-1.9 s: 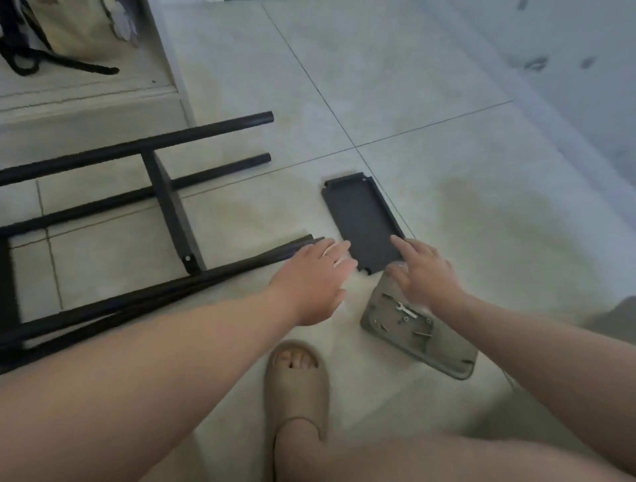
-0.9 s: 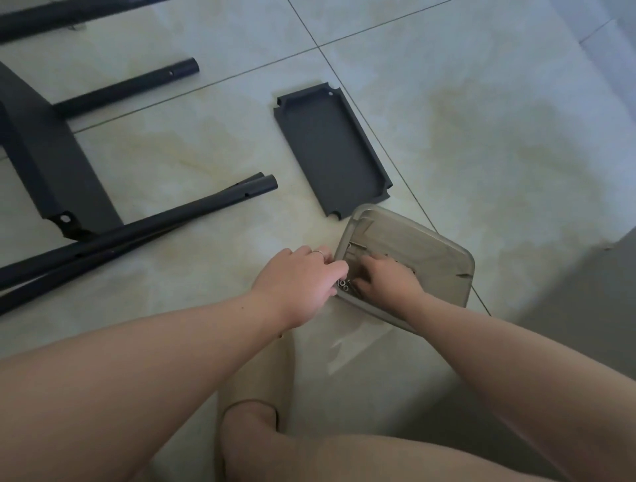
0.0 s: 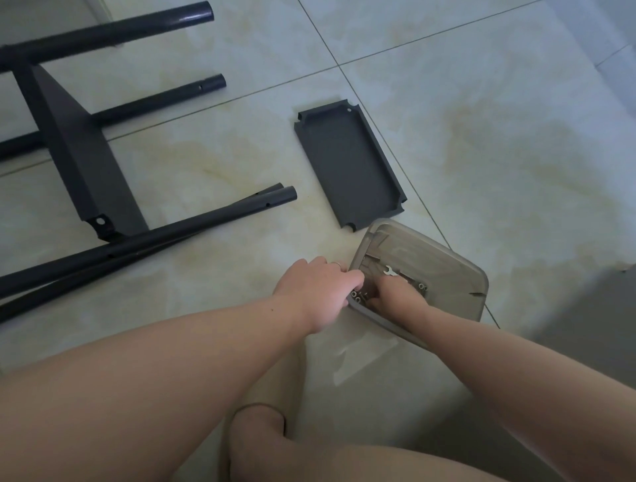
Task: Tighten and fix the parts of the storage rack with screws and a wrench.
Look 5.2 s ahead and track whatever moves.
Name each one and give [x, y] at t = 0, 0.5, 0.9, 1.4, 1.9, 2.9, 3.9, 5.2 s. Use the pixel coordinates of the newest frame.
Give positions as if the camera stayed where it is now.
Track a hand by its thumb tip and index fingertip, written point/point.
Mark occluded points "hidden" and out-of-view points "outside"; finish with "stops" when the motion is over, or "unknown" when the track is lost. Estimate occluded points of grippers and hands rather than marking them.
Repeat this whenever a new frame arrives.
translucent plastic hardware box: [417, 283] [401, 299] stops
small silver screw: hidden [377, 267] [297, 258] outside [107, 234] [84, 258] [89, 257] hidden
left hand: [347, 289]/[357, 279] [303, 292]/[325, 263] [96, 255]/[109, 213] outside [91, 276]/[91, 240] [82, 261]/[89, 246] [78, 255]/[92, 242] [85, 196]/[91, 227]
right hand: [375, 303]/[375, 302] [376, 275]/[381, 274] [257, 173]/[270, 171] [5, 207]/outside [119, 235]/[111, 238] [79, 273]/[91, 269] [83, 260]/[97, 257] [80, 229]/[126, 218]

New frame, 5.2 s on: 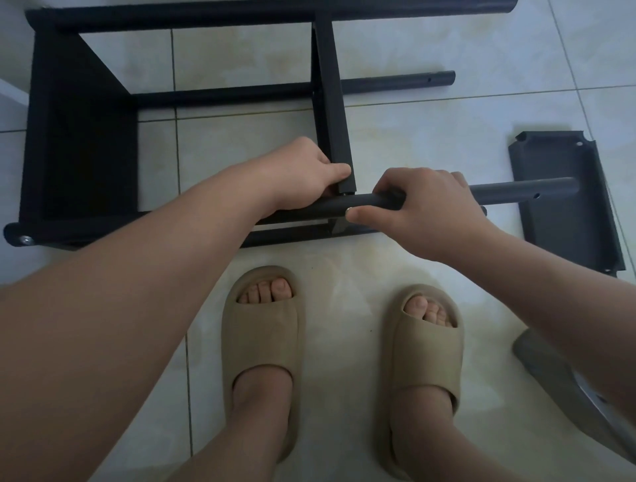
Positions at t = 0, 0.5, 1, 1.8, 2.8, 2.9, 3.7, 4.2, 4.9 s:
black metal storage rack frame: [332, 119] [331, 119] [326, 130] [327, 126] [327, 126] [327, 126] [327, 126] [329, 116] [345, 153]
translucent plastic hardware box: [576, 393] [576, 393] [576, 393] [576, 393] [599, 382] [599, 381] [590, 399] stops
left hand: [351, 166]/[332, 197] [348, 174]/[333, 201] [344, 161]/[330, 189] [628, 325]/[586, 289] [576, 351]/[574, 328] [579, 352]/[572, 329] [519, 141]/[543, 192] [347, 137]/[319, 170] [362, 200]/[347, 247]
right hand: [349, 200]/[381, 200] [345, 206]/[375, 205] [353, 223]/[366, 195] outside [566, 365]/[558, 357] [573, 365]/[562, 356] [565, 199]/[574, 188] [352, 214]/[364, 201] [354, 273]/[367, 197]

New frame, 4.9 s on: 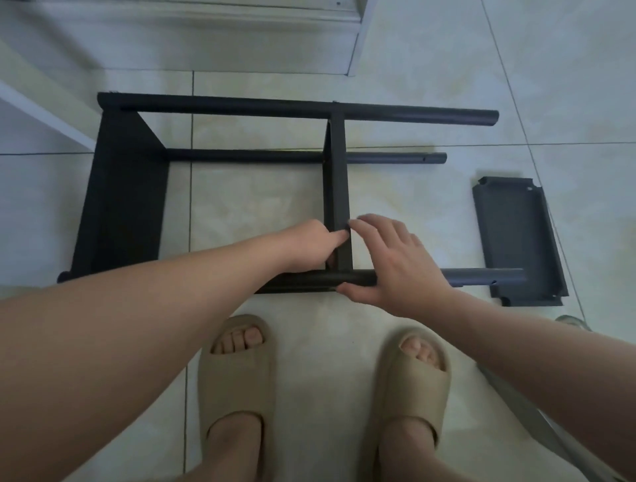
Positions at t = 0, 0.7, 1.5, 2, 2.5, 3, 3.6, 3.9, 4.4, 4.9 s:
left hand: [348, 228]/[334, 265] [312, 263]/[332, 273] [320, 264]/[328, 258] [324, 276]/[333, 278] [331, 271]/[341, 277] stops
right hand: [339, 286]/[352, 225] [329, 292]/[334, 209] stops

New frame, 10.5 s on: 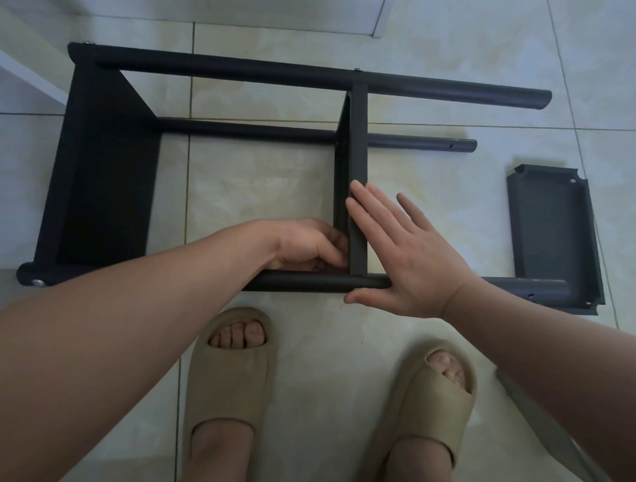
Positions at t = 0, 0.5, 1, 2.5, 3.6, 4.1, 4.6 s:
left hand: [343, 268]/[354, 264] [342, 270]/[352, 270] [341, 268]/[352, 262] [346, 271]/[357, 275] [346, 269]/[355, 281] [346, 267]/[355, 274] [342, 267]/[351, 273]

